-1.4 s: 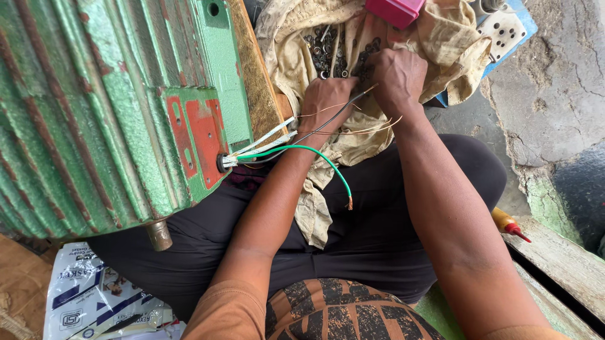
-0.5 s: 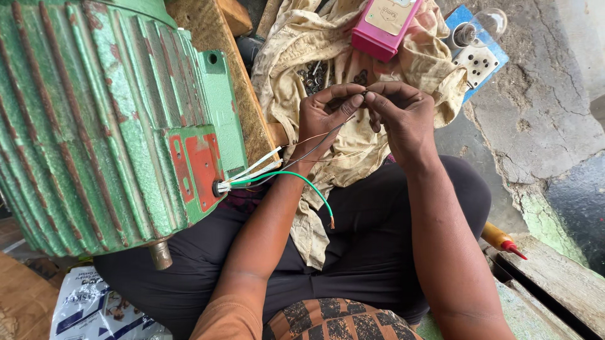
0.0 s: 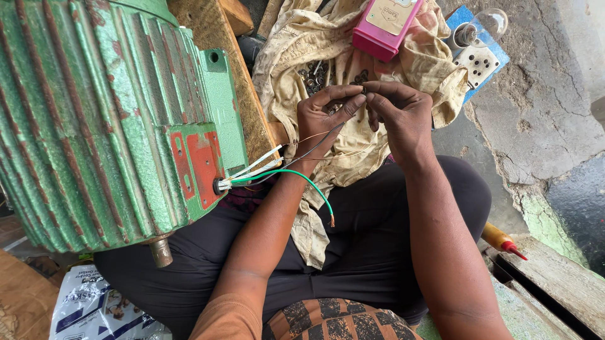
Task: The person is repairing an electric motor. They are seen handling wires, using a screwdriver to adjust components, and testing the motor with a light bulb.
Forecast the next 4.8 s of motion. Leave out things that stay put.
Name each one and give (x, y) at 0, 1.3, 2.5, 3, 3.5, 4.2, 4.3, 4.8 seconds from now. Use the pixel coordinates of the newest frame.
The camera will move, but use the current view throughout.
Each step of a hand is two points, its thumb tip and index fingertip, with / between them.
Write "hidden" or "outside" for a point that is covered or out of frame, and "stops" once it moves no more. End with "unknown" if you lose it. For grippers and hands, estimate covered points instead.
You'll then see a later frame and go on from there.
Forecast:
stained beige cloth: (345, 94) (345, 94) (357, 159) (351, 129) (335, 101) (365, 111) (369, 111) (362, 152)
small dark screw: (364, 92) hidden hidden hidden hidden hidden hidden (279, 195)
left hand: (361, 102)/(358, 89) (340, 156)/(338, 144) (285, 188)/(285, 183) (276, 190)/(273, 184) (277, 185)/(275, 179) (282, 192)/(281, 187) (279, 194)/(279, 189) (272, 200)/(277, 187)
right hand: (369, 96)/(366, 87) (342, 156)/(337, 135) (348, 147)/(337, 137) (357, 126)/(357, 103) (377, 64)/(372, 40) (382, 96)/(384, 92) (381, 93)/(385, 88) (383, 102)/(379, 80)

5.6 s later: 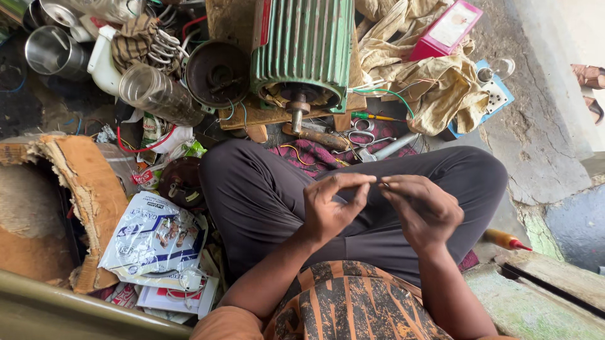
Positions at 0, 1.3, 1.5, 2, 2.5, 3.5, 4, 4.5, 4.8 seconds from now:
round metal motor end cover: (218, 75) (218, 75) (218, 75) (218, 75) (227, 73) (232, 200) (231, 196) (236, 195) (236, 196)
small dark screw: (379, 181) (381, 211) (383, 212) (369, 205) (352, 207) (253, 217) (248, 213) stops
left hand: (366, 185)/(364, 175) (371, 218)/(376, 209) (372, 222)/(375, 212) (223, 143)/(217, 127) (195, 75)/(207, 90) (204, 220)/(205, 206) (237, 228)/(213, 207) (244, 224)/(217, 208) (243, 225)/(217, 207)
right hand: (386, 188)/(392, 184) (375, 220)/(389, 201) (375, 220)/(389, 207) (372, 211)/(380, 204) (354, 212)/(358, 204) (258, 219)/(260, 209) (253, 216)/(249, 207) (250, 218)/(245, 211) (251, 216)/(250, 209)

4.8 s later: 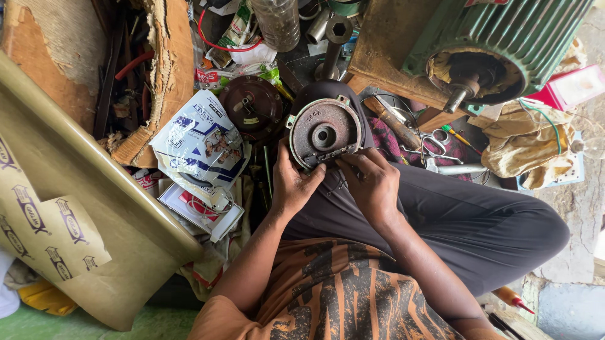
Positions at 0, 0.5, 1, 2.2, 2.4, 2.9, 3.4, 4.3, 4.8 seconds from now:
green-handled screwdriver: (458, 135) (458, 135) (458, 135) (458, 135) (458, 135) (458, 135) (458, 135) (520, 129) (568, 124)
left hand: (322, 166)/(304, 135) (323, 163)/(305, 137) (323, 162)/(305, 137) (321, 162)/(302, 136) (314, 160)/(301, 135) (314, 160)/(300, 135) (316, 159)/(304, 136) (334, 159)/(306, 130) (335, 158)/(305, 128)
right hand: (340, 162)/(344, 155) (341, 165)/(342, 156) (340, 165)/(341, 155) (339, 164)/(340, 154) (338, 162)/(344, 154) (339, 161)/(345, 154) (339, 162)/(349, 155) (443, 127)/(448, 132) (544, 141)/(559, 126)

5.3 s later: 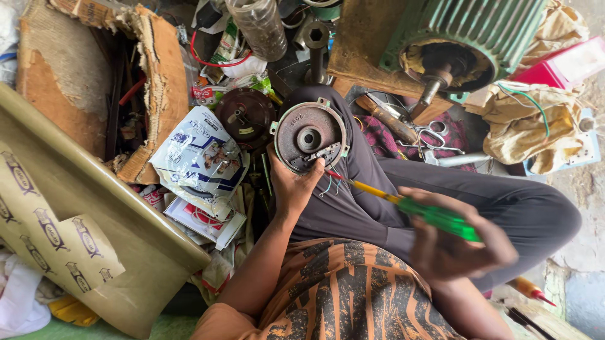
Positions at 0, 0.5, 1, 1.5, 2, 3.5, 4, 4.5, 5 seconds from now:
green-handled screwdriver: (408, 205) (380, 195) (368, 190) (354, 200) (358, 199) (349, 198) (345, 194) (339, 175) (344, 180)
right hand: (431, 214)/(474, 217) (400, 204)/(424, 207) (376, 198)/(409, 188) (362, 227)/(380, 205) (362, 220)/(377, 208) (357, 224)/(368, 218) (343, 267)/(360, 250) (354, 248)/(364, 247) (361, 239)/(363, 245)

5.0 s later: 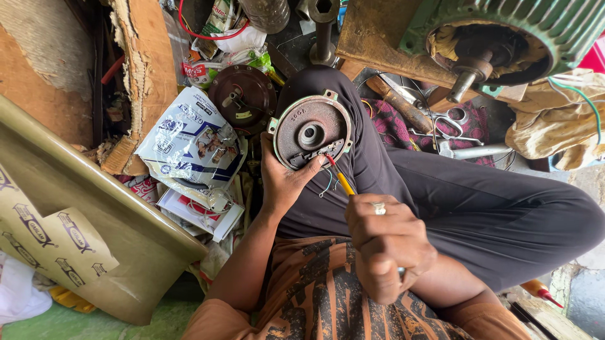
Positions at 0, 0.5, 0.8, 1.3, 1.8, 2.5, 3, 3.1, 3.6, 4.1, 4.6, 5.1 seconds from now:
green-handled screwdriver: (350, 192) (388, 241) (445, 176) (411, 143) stops
small dark screw: hidden hidden hidden hidden hidden hidden (466, 115) (463, 115) (455, 129) (322, 163) (319, 161) (318, 160)
left hand: (321, 156)/(292, 130) (317, 157)/(289, 122) (315, 159)/(290, 124) (298, 165)/(276, 133) (288, 164)/(269, 136) (312, 162)/(285, 128) (310, 166)/(282, 128) (310, 166)/(282, 128) (301, 159)/(284, 130) stops
right hand: (366, 259)/(367, 260) (349, 301)/(356, 295) (376, 183)/(385, 178) (460, 132)/(457, 129) (473, 112)/(481, 107) (480, 113)/(481, 110) (471, 119)/(474, 115) (466, 123)/(469, 118) (457, 132)/(460, 126) (328, 168)/(326, 160) (322, 165)/(324, 158) (319, 165)/(326, 157)

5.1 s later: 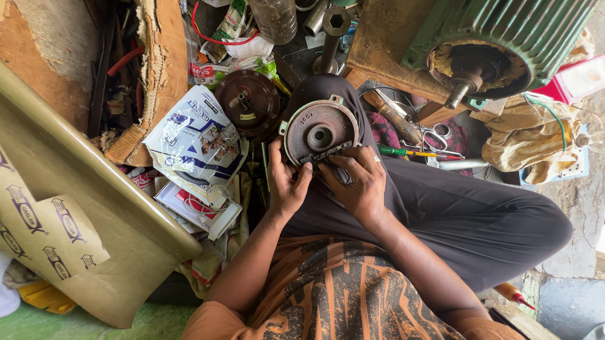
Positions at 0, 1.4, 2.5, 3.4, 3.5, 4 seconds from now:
green-handled screwdriver: (406, 153) (406, 153) (406, 153) (396, 154) (394, 155) (451, 174)
left hand: (308, 162)/(290, 135) (308, 163)/(290, 136) (309, 163)/(289, 135) (320, 165)/(290, 132) stops
right hand: (324, 166)/(331, 158) (327, 165)/(329, 160) (326, 165)/(331, 160) (395, 155)/(394, 140) (396, 154)/(390, 141) (447, 181)/(481, 180)

